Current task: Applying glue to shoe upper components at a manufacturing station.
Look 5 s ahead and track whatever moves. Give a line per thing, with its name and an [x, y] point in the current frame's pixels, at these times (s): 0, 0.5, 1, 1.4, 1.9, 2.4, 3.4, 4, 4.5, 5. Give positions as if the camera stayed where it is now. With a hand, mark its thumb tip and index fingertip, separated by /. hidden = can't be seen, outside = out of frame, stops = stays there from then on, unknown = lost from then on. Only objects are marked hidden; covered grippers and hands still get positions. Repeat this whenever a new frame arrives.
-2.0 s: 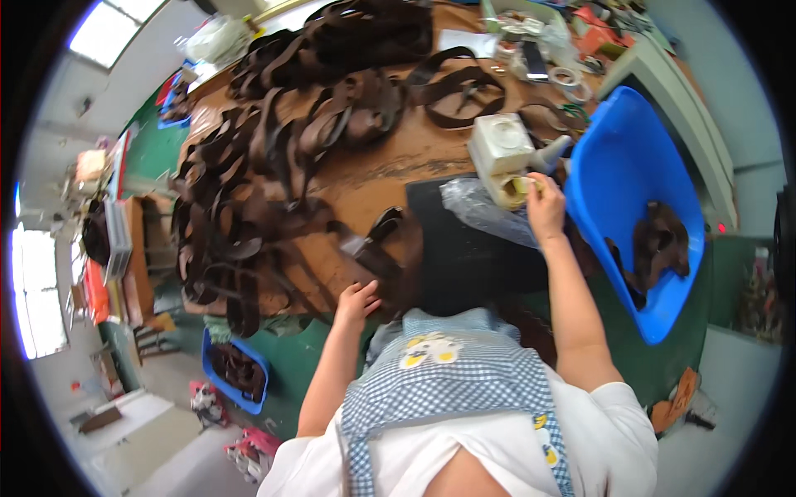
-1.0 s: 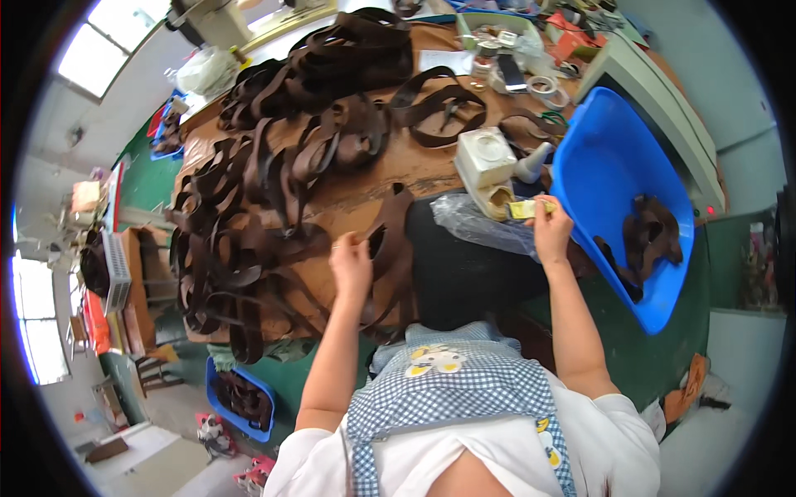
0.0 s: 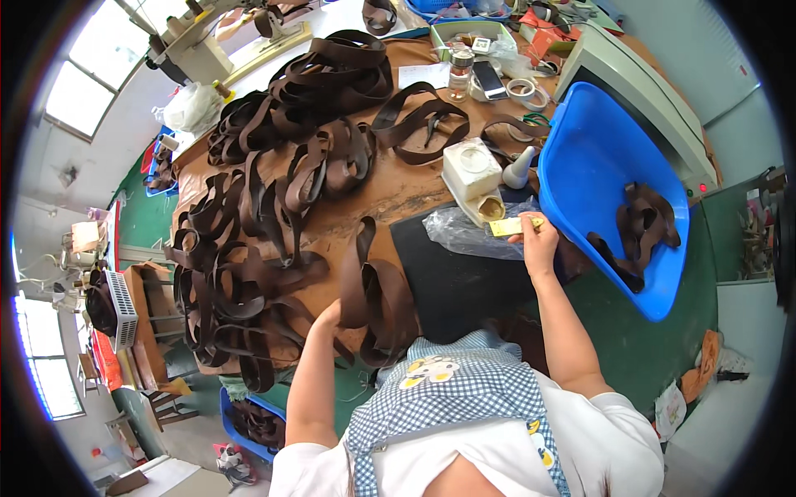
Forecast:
yellow glue brush: [512, 226] [477, 219] [426, 216] [422, 244] [442, 255] [438, 240] [496, 207] [498, 219] [442, 233] [446, 281]
brown leather loop: [358, 276] [376, 257] [376, 235] [376, 246] [383, 238] [381, 230] [382, 262] [401, 269] [400, 258] [390, 264]
left hand: [363, 301]/[368, 301] [370, 273]/[374, 264] [385, 267]/[386, 255] [379, 262]/[384, 253] [379, 260]/[381, 240] [390, 254]/[384, 229] [378, 262]/[373, 240] [399, 266]/[401, 255] [397, 254]/[394, 246] [369, 243]/[371, 244]
right hand: [523, 215]/[518, 217] [491, 208]/[484, 207] [438, 207]/[431, 201] [434, 239]/[428, 233] [454, 253]/[448, 244] [455, 242]/[447, 229] [502, 205]/[501, 201] [511, 207]/[505, 209] [456, 229]/[448, 222] [468, 281]/[455, 275]

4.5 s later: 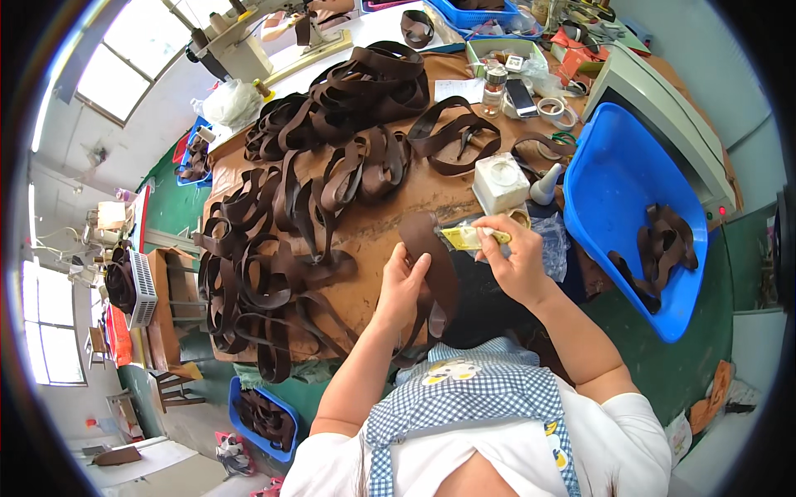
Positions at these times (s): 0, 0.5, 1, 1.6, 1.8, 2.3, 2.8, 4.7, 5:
yellow glue brush: [473, 236] [473, 280] [506, 246] [516, 247] [513, 249] [514, 258] [522, 263] [536, 236] [520, 230]
brown leather loop: [430, 258] [417, 264] [316, 228] [275, 258] [282, 261] stops
brown leather loop: [420, 323] [420, 323] [420, 323] [420, 323] [420, 323] [420, 323] [408, 301] [380, 267] [395, 228]
left hand: [429, 255]/[426, 247] [403, 243]/[404, 244] [338, 243]/[330, 236] [300, 275]/[293, 271] [305, 281]/[299, 276] [327, 299]/[328, 293] [388, 304]/[379, 306] [400, 284]/[389, 279] [399, 268]/[393, 249]
right hand: [485, 233]/[479, 226] [493, 282]/[482, 275] [523, 239]/[514, 235] [530, 239]/[522, 235] [527, 241]/[519, 237] [527, 251]/[521, 247] [534, 258]/[528, 253] [541, 227]/[541, 225] [538, 218]/[529, 218]

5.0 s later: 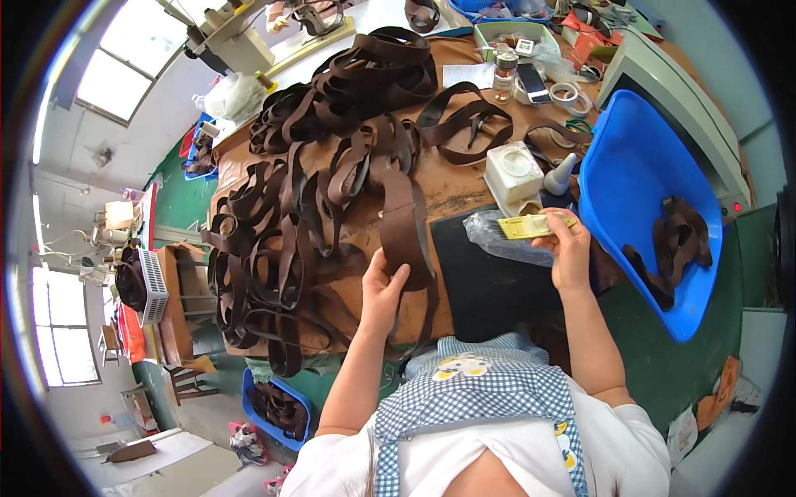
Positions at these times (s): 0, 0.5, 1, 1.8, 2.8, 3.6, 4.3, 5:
yellow glue brush: [532, 226] [473, 221] [467, 264] [499, 246] [498, 272] [479, 259] [524, 270] [583, 297]
brown leather loop: [402, 224] [414, 222] [409, 236] [431, 243] [438, 269] [440, 262] [432, 240] [545, 84]
left hand: [407, 266]/[401, 245] [426, 263]/[418, 241] [420, 258]/[412, 235] [425, 258]/[423, 233] [419, 249]/[423, 235] [442, 269]/[431, 230] [416, 230]/[418, 209] [545, 102]/[536, 87]
right hand: [552, 214]/[542, 214] [489, 216]/[483, 209] [483, 261]/[476, 254] [516, 244]/[508, 235] [513, 276]/[506, 265] [498, 263]/[488, 252] [541, 281]/[535, 272] [595, 306]/[592, 298]

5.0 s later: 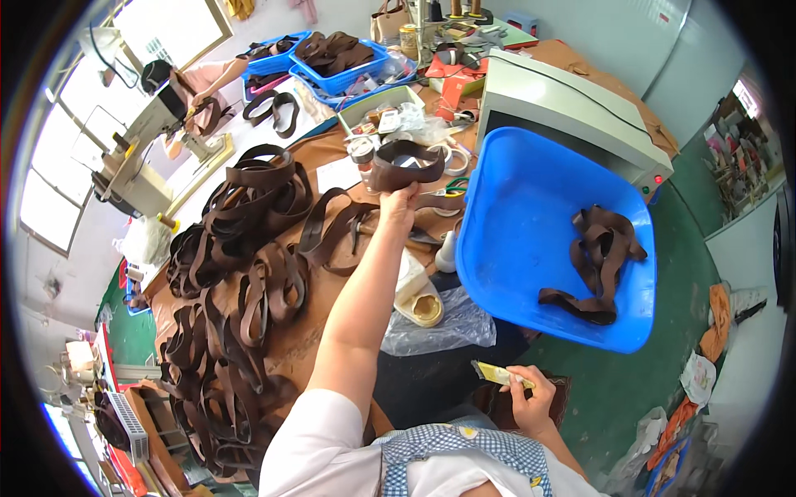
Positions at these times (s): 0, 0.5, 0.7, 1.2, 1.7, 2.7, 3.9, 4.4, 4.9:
yellow glue brush: [498, 374] [508, 377] [511, 374] [484, 371] [446, 316] [434, 301] [442, 301] [454, 317] [375, 356]
brown leather loop: [405, 168] [440, 166] [450, 170] stops
brown leather loop: [336, 444] [336, 444] [336, 444] [336, 444] [336, 444] [321, 390] [338, 387] [325, 406] [290, 410]
left hand: [414, 182]/[402, 169] [449, 185]/[444, 177] [451, 193]/[451, 187] [385, 279]/[389, 265] [322, 417]/[311, 414] [340, 392]/[329, 375] [342, 389]/[326, 384] [337, 396]/[339, 387] [346, 400]/[326, 375]
right hand: [513, 377]/[508, 371] [519, 382]/[518, 374] [522, 379]/[521, 371] [499, 372]/[494, 366] [453, 312]/[450, 308] [437, 298]/[434, 292] [445, 298]/[442, 292] [459, 305]/[457, 304] [389, 345]/[381, 341]

